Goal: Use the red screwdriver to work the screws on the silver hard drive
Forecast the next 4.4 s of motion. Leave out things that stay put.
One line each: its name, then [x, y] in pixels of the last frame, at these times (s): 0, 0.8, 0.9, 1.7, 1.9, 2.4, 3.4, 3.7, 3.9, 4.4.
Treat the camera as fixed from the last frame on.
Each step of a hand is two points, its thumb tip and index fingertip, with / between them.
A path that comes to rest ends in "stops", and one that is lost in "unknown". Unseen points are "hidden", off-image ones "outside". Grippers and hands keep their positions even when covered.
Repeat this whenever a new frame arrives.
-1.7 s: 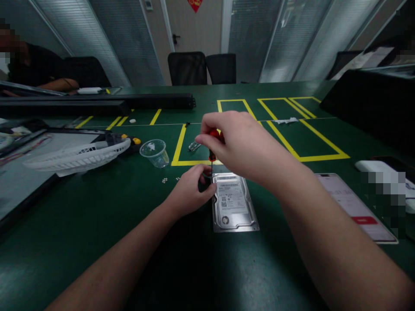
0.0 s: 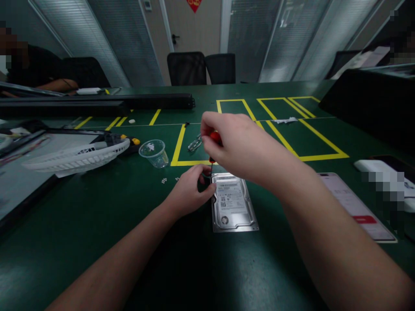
right hand: [206, 136]/[203, 140] [206, 139]/[205, 142] [210, 139]/[203, 142] [199, 141]/[200, 140] [198, 141]/[204, 140] [193, 144]/[203, 149] [202, 140]/[200, 144] [209, 139]/[202, 141] [212, 140]/[200, 140] [208, 140]/[203, 144]

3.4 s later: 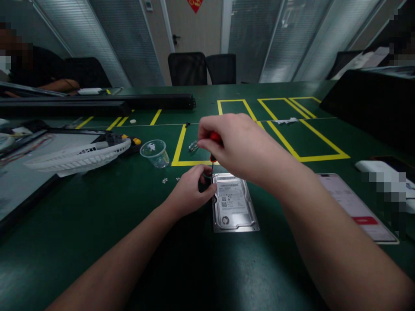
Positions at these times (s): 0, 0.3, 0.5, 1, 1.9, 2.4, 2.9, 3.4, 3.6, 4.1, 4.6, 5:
right hand: [203, 140]/[201, 144] [210, 140]/[203, 141] [212, 140]/[201, 141] [209, 140]/[204, 144] [206, 139]/[204, 144] [214, 138]/[201, 139] [209, 139]/[203, 143] [209, 136]/[201, 139] [207, 137]/[206, 141] [207, 140]/[202, 142] [212, 139]/[204, 143] [206, 140]/[201, 143]

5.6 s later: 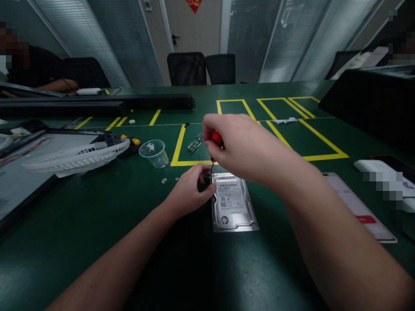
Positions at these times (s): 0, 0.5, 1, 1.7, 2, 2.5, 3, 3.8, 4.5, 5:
right hand: [214, 139]/[206, 143] [212, 140]/[200, 140] [213, 140]/[204, 142] [203, 145]/[204, 147] [199, 140]/[199, 146] [208, 137]/[208, 143] [200, 144]/[203, 146] [208, 138]/[200, 142] [209, 140]/[202, 145] [212, 141]/[199, 138]

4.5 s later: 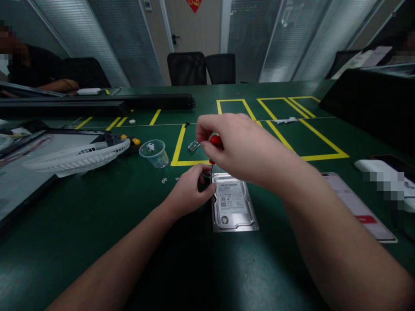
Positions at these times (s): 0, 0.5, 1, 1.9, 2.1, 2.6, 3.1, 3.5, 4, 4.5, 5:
right hand: [209, 140]/[202, 145] [212, 141]/[199, 138] [212, 141]/[206, 144] [209, 139]/[208, 142] [212, 141]/[207, 144] [205, 141]/[202, 147] [210, 139]/[204, 142] [207, 144]/[204, 150] [208, 140]/[201, 142] [209, 144]/[203, 148] [200, 141]/[201, 148]

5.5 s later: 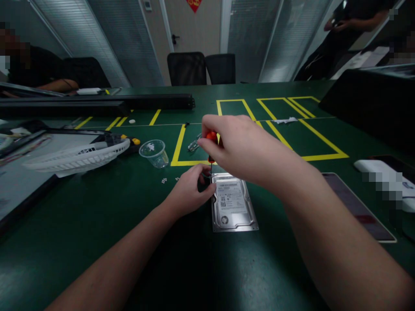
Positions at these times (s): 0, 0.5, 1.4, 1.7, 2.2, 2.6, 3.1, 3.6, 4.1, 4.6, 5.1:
right hand: [204, 138]/[204, 142] [199, 144]/[203, 154] [194, 144]/[202, 142] [196, 137]/[207, 144] [182, 137]/[192, 138] [203, 119]/[197, 142] [201, 128]/[198, 141] [198, 127]/[207, 137] [201, 124]/[200, 144] [201, 124]/[203, 140] [203, 127]/[202, 144]

